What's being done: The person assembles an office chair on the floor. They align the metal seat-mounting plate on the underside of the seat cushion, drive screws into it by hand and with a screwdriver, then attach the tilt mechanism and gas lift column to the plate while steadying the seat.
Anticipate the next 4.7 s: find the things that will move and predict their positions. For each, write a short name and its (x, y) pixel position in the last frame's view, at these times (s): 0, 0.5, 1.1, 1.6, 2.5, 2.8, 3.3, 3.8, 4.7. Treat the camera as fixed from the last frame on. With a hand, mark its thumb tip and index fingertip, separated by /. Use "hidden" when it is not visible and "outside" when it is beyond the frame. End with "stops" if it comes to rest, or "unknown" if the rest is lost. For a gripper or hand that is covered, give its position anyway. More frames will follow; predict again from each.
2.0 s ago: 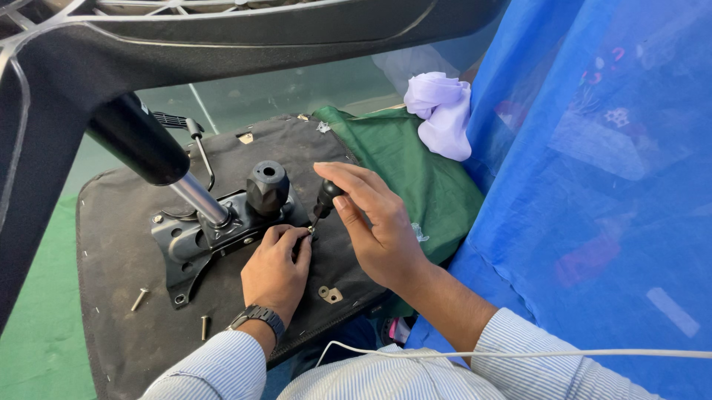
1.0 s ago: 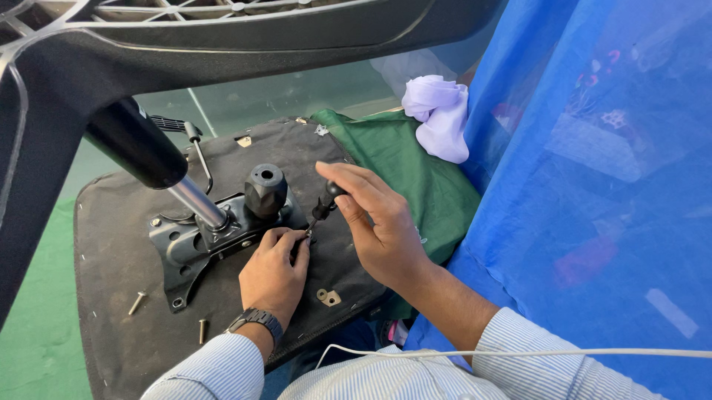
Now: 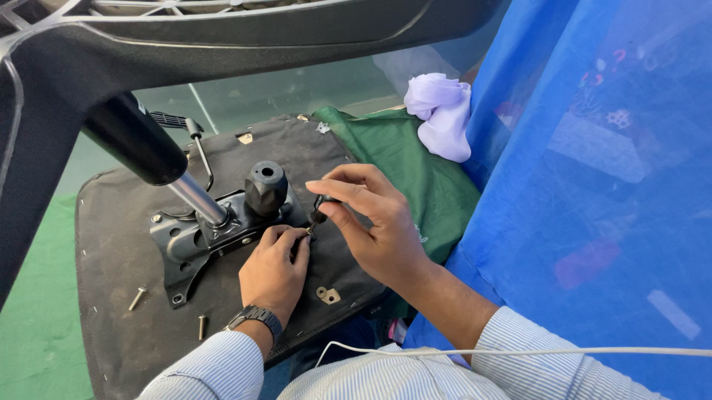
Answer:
black-handled screwdriver: (319, 211) (319, 211) (316, 212) (316, 210) (315, 207) (324, 214) (357, 223) (349, 254) (316, 346)
silver screw: (308, 231) (308, 230) (304, 232) (305, 233) (308, 227) (310, 225) (300, 226) (274, 254) hidden
left hand: (307, 242)/(304, 235) (309, 240)/(303, 225) (317, 246)/(303, 222) (313, 244)/(303, 225) (310, 231)/(303, 229) (312, 230)/(302, 233) (305, 230)/(297, 231) (278, 255)/(277, 251) (253, 300)/(249, 283)
right hand: (325, 206)/(311, 183) (321, 210)/(312, 184) (329, 205)/(314, 187) (318, 210)/(307, 181) (322, 207)/(301, 170) (327, 218)/(312, 180) (377, 209)/(384, 180) (366, 213)/(366, 186) (285, 292)/(297, 296)

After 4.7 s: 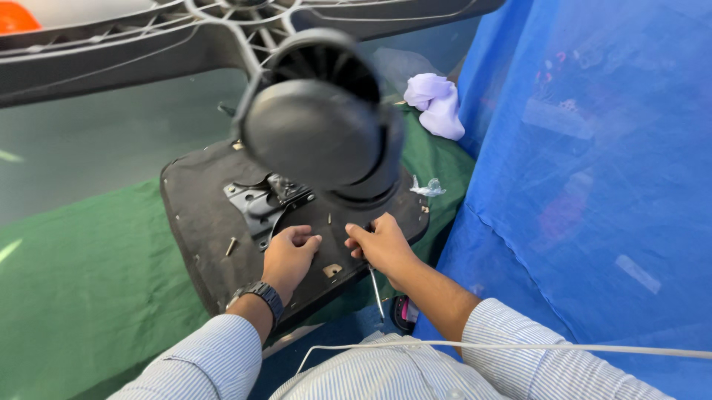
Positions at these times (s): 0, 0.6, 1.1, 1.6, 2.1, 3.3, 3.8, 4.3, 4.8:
black-handled screwdriver: (372, 272) (364, 262) (358, 257) (351, 257) (353, 294) (392, 282) (394, 271) (354, 220) (232, 159)
black office chair seat with wheeled base: (287, 187) (287, 187) (287, 187) (287, 187) (292, 171) (305, 175) (305, 174) (265, 182) (265, 182)
left hand: (317, 239)/(308, 230) (273, 256)/(265, 236) (263, 243)/(262, 229) (209, 232)/(200, 210) (221, 226)/(189, 224) (252, 249)/(237, 251) (252, 249)/(232, 248) (239, 218)/(212, 194) (115, 171)/(134, 153)
right hand: (347, 228)/(352, 237) (343, 233)/(344, 232) (339, 232)/(342, 227) (339, 231)/(342, 233) (336, 257)/(348, 264) (367, 264)/(383, 269) (372, 260)/(387, 268) (336, 212)/(347, 217) (211, 121)/(233, 130)

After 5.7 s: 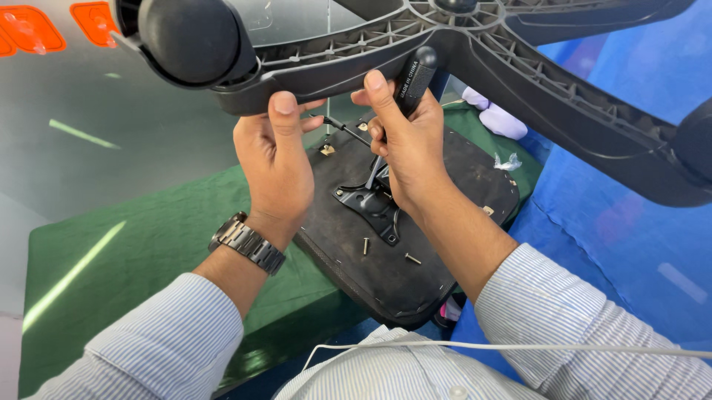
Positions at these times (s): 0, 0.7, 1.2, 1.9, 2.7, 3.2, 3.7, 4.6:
black-handled screwdriver: (400, 111) (403, 108) (408, 114) (443, 256) (482, 280) (479, 282) (485, 270) (445, 237)
black office chair seat with wheeled base: (398, 178) (401, 180) (404, 182) (400, 186) (397, 187) (393, 185) (385, 181) (326, 195)
left hand: (285, 96)/(309, 85) (265, 56)/(301, 65) (280, 45)/(318, 51) (277, 194)/(274, 195) (285, 193)/(260, 190) (287, 177)/(271, 196) (278, 186)/(257, 191) (220, 251)/(199, 265)
right hand: (373, 76)/(377, 92) (383, 61)/(380, 90) (392, 64)/(384, 81) (430, 229)/(429, 233) (470, 261)/(470, 267) (457, 252)/(464, 272) (459, 251)/(465, 262) (417, 229)/(423, 235)

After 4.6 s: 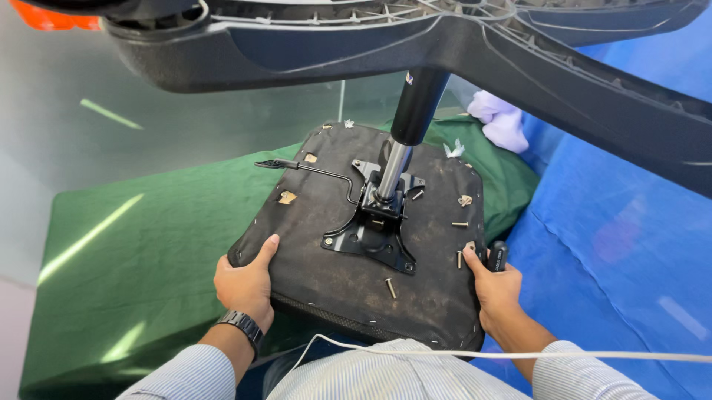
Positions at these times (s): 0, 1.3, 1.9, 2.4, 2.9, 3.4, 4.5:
black-handled screwdriver: (496, 262) (446, 206) (439, 217) (405, 206) (364, 213) (337, 159) (332, 130)
black office chair seat with wheeled base: (383, 201) (333, 181) (327, 182) (325, 201) (325, 201) (318, 208) (329, 205)
left hand: (276, 239)/(253, 249) (238, 246)/(214, 272) (237, 253)/(202, 286) (265, 267)/(230, 252) (278, 234)/(264, 223) (234, 191)/(242, 190) (176, 117)/(217, 146)
right hand: (468, 250)/(472, 257) (420, 201)/(425, 208) (415, 196)/(417, 207) (384, 205)/(397, 211) (334, 199)/(326, 201) (328, 117)/(319, 152) (297, 84)/(288, 103)

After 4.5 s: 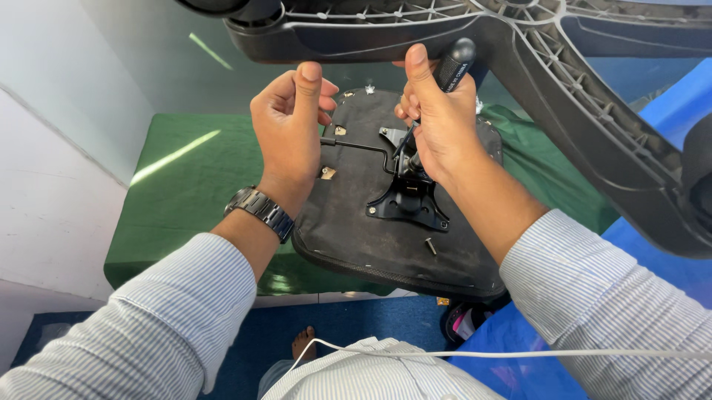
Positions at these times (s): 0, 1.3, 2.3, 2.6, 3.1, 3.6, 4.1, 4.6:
black-handled screwdriver: (436, 98) (449, 227) (437, 220) (437, 209) (428, 203) (432, 206) (433, 207) (427, 209)
black office chair seat with wheeled base: (414, 169) (443, 191) stops
silver screw: (373, 210) (373, 210) (373, 210) (373, 210) (410, 215) stops
left hand: (314, 63)/(332, 96) (394, 233)/(398, 226) (397, 237)/(399, 224) (399, 238)/(396, 234) stops
right hand: (419, 48)/(399, 68) (425, 215)/(436, 212) (418, 218)/(449, 194) (429, 202)/(441, 191) (428, 205)/(430, 171) (436, 212)/(431, 177) (437, 213)/(431, 179) (424, 216)/(420, 176)

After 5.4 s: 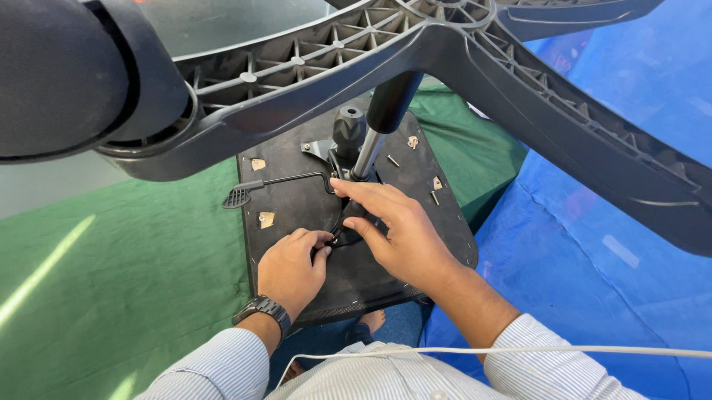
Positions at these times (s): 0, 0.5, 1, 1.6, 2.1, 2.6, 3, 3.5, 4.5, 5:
black-handled screwdriver: (349, 217) (352, 220) (353, 220) (355, 218) (354, 214) (352, 214) (352, 215) (358, 212) (357, 212) (367, 212)
left hand: (326, 248)/(328, 241) (328, 247)/(330, 238) (327, 246)/(329, 237) (328, 245)/(330, 236) (327, 247)/(328, 238) (328, 245)/(331, 234) (332, 249)/(326, 226) (331, 250)/(325, 239) stops
right hand: (349, 224)/(334, 184) (348, 230)/(331, 195) (347, 234)/(333, 203) (350, 232)/(337, 202) (357, 226)/(343, 191) (360, 221)/(344, 192) (360, 220)/(344, 191) (370, 218)/(356, 183) (367, 215)/(351, 187) (388, 202)/(376, 177)

